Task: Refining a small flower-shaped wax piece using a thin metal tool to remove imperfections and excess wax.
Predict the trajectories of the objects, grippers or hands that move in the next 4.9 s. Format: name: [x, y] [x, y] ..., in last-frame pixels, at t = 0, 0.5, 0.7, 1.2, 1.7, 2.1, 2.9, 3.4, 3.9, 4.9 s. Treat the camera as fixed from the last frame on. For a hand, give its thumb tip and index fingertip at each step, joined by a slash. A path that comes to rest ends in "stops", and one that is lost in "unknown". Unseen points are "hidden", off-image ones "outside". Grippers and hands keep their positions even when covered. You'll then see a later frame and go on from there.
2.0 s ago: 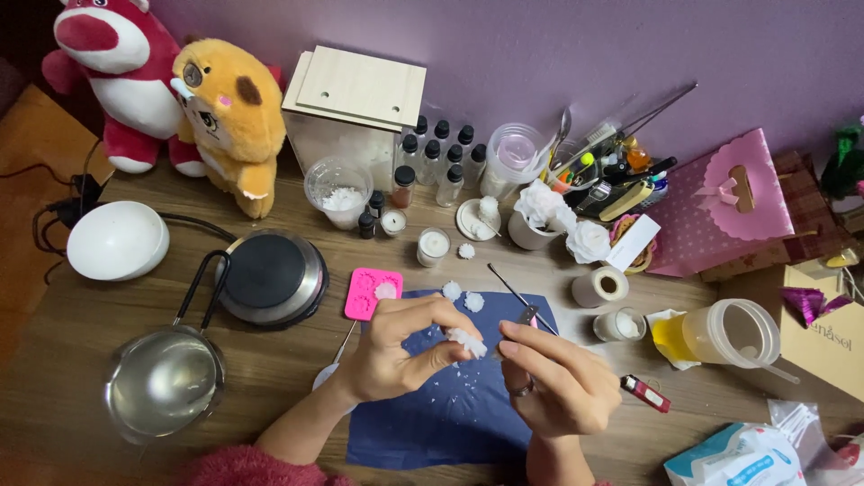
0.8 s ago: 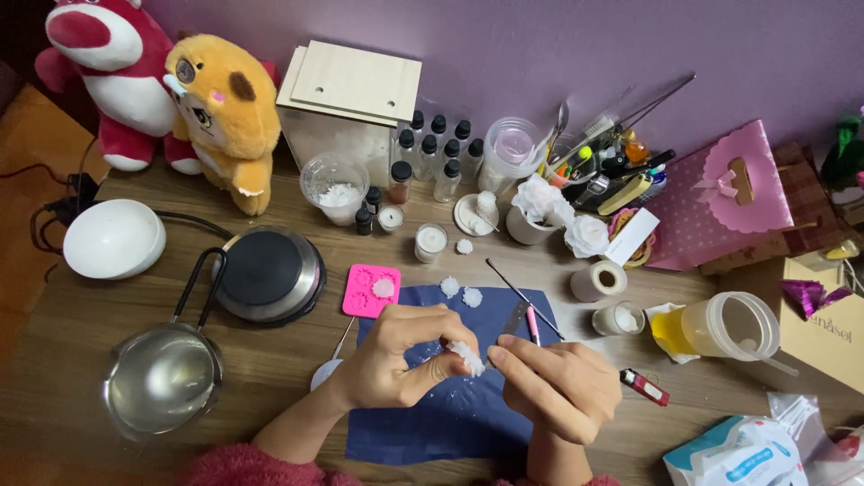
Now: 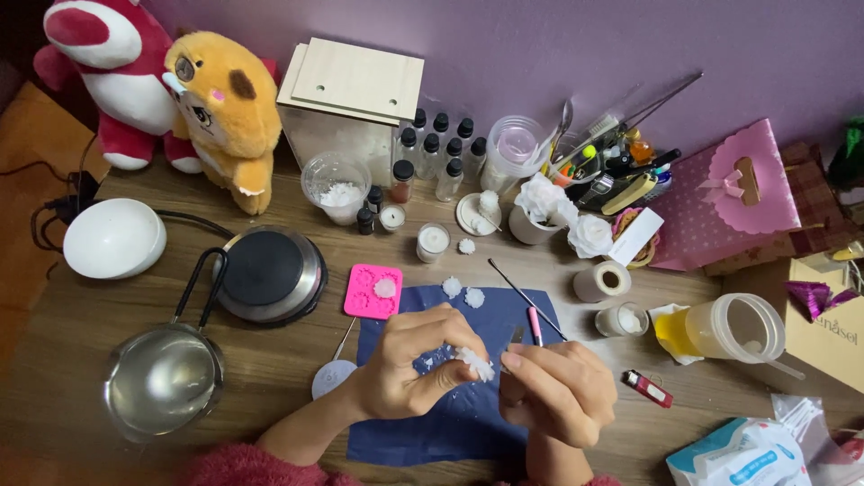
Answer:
white wax flower: [475, 364] [473, 374] [474, 374] [465, 374] [465, 373] [467, 385] [468, 360] [470, 377] [440, 342] [473, 329]
thin metal blade: [514, 339] [513, 339] [520, 350] [524, 355] [523, 353] [522, 353] [528, 350] [529, 348] [550, 361] [542, 320]
left hand: [480, 370]/[481, 364] [476, 383]/[481, 369] [474, 379]/[483, 362] [460, 361]/[474, 347] [457, 369]/[474, 349] [462, 375]/[478, 361] [460, 353]/[465, 345] [458, 359]/[462, 350] [431, 344]/[433, 330] [479, 334]/[477, 325]
right hand: [526, 352]/[511, 358] [516, 368]/[501, 366] [529, 359]/[504, 367] [518, 379]/[506, 375] [512, 374]/[502, 373] [509, 392]/[502, 381] [505, 357]/[498, 362] [519, 386]/[503, 370] [558, 375]/[532, 367] [523, 336]/[511, 336]

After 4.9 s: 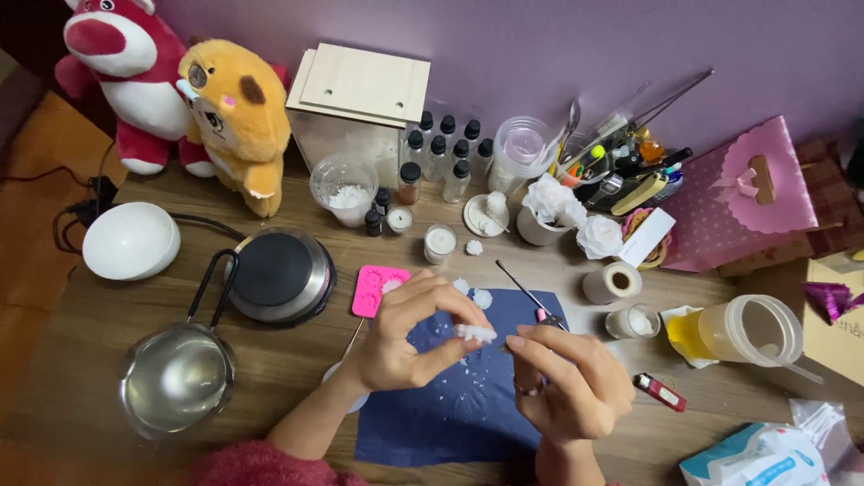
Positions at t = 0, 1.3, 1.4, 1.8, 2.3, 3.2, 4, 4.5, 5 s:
white wax flower: [475, 333] [469, 331] [467, 335] [461, 342] [444, 354] [467, 317] [470, 345] [479, 344] [465, 331]
thin metal blade: [545, 324] [499, 333] hidden hidden hidden hidden [498, 342] [496, 339] [519, 350]
left hand: [481, 338]/[480, 329] [477, 339]/[476, 323] [477, 342]/[475, 330] [467, 352]/[436, 328] [452, 363]/[430, 344] [462, 327]/[464, 317] [452, 365]/[482, 325] [470, 366]/[488, 327] [455, 354]/[471, 313]
right hand: [526, 341]/[514, 341] [538, 333]/[511, 329] [533, 338]/[508, 335] [535, 335]/[511, 329] [496, 355]/[480, 343] [522, 336]/[486, 319] [508, 345]/[512, 339] [502, 343]/[504, 337] [523, 352]/[523, 351]

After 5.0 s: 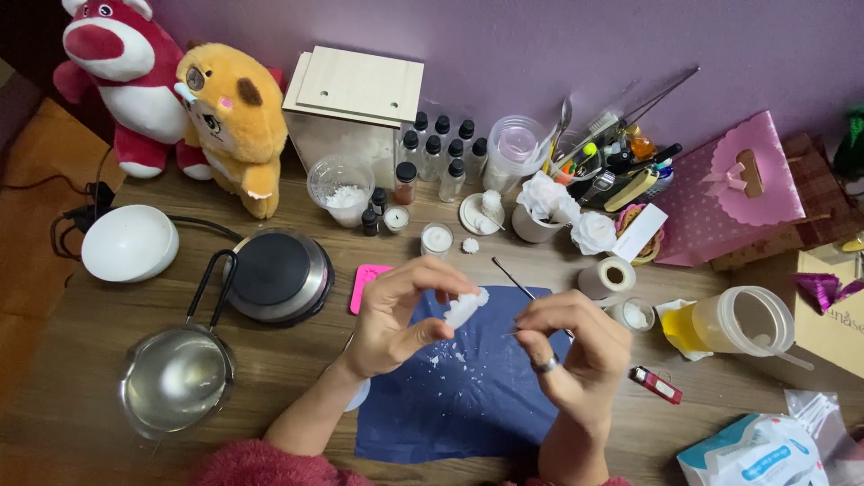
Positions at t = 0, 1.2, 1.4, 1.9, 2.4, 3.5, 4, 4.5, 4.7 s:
white wax flower: [463, 311] [479, 332] [481, 341] [487, 347] [489, 345] [489, 323] [488, 316] [472, 310] [471, 312]
left hand: [454, 332]/[469, 295] [487, 360]/[488, 314] [488, 366]/[490, 319] [490, 360]/[497, 327] [485, 359]/[499, 332] [487, 332]/[500, 316] [484, 320]/[500, 311] [481, 324]/[486, 294] [477, 329]/[479, 296]
right hand: [520, 330]/[520, 331] [517, 324]/[507, 324] [516, 330]/[508, 327] [525, 340]/[502, 339] [494, 327]/[494, 343] [491, 322]/[492, 330] [493, 318]/[493, 327] [513, 324]/[514, 334] [509, 327]/[512, 336]

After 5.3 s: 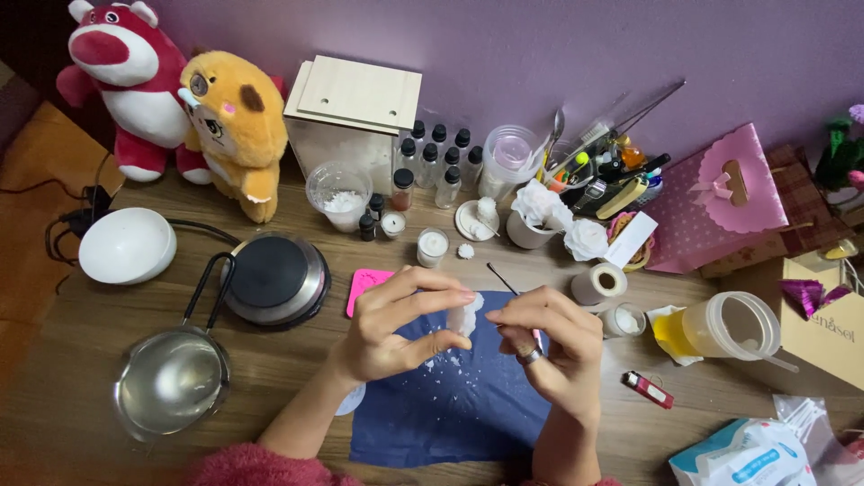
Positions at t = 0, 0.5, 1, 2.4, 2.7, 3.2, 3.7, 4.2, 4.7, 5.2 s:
white wax flower: [462, 320] [469, 322] [475, 329] [480, 330] [480, 330] [477, 320] [479, 325] [466, 320] stops
left hand: [469, 342]/[469, 298] [474, 341]/[476, 305] [477, 348]/[483, 312] [484, 345]/[491, 321] [483, 341]/[490, 316] [487, 331]/[490, 302] [488, 335]/[492, 308] [477, 337]/[469, 298] [478, 350]/[472, 303] [481, 357]/[473, 300]
right hand: [506, 323]/[492, 319] [505, 319]/[496, 320] [520, 338]/[494, 323] [510, 309]/[483, 330] [506, 314]/[481, 333] [493, 315]/[490, 330] [489, 335]/[490, 330] [506, 351]/[514, 345] [517, 334]/[500, 336] [521, 324]/[499, 329]

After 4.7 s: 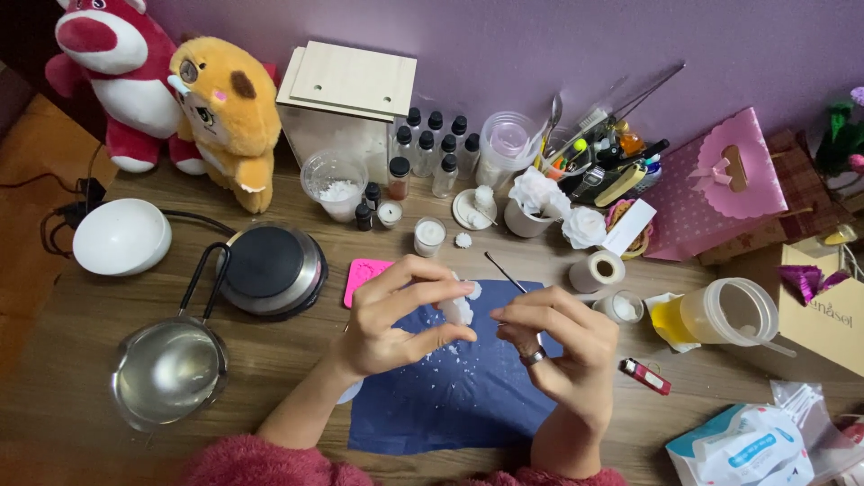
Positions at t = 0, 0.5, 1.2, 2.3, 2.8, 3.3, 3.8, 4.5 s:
right hand: [512, 317]/[494, 319] [516, 308]/[494, 313] [513, 322]/[484, 315] [493, 310]/[487, 310] [521, 317]/[490, 308] [525, 306]/[492, 307] [510, 300]/[485, 303] [481, 295]/[473, 317]

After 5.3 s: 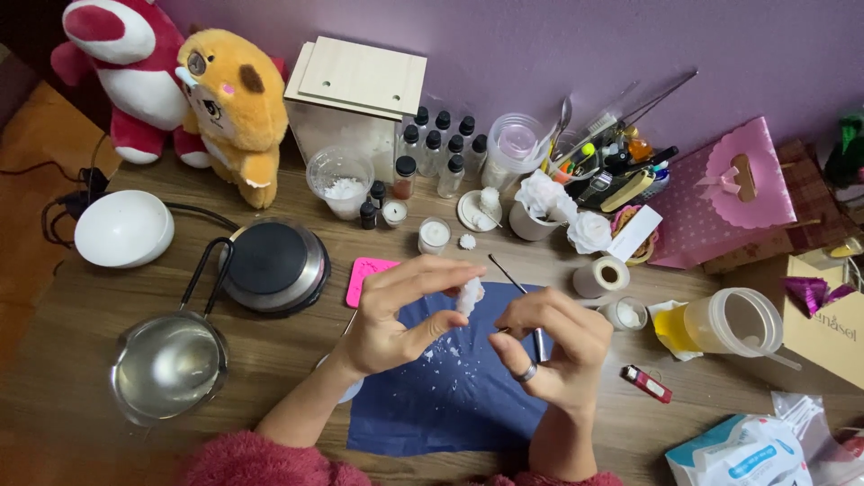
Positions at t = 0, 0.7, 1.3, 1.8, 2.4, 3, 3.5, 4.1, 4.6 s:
white wax flower: [468, 297] [453, 308] [475, 319] [473, 322] [480, 320] [470, 316] [471, 323] [471, 337] [474, 337]
thin metal blade: hidden hidden [518, 293] [522, 289] [506, 322] [499, 330] [518, 328] [527, 343] [531, 341]
left hand: [468, 321]/[476, 273] [465, 317]/[456, 296] [483, 342]/[480, 304] [479, 345]/[468, 306] [470, 323]/[479, 305] [459, 316]/[467, 312] [448, 322]/[466, 326] [454, 340]/[461, 336] [459, 342]/[463, 336]
right hand: [491, 331]/[505, 334] [510, 308]/[508, 312] [515, 301]/[515, 310] [524, 310]/[519, 313] [528, 313]/[513, 319] [516, 327]/[510, 328] [519, 328]/[504, 334] [518, 350]/[510, 352] [516, 347]/[510, 348]

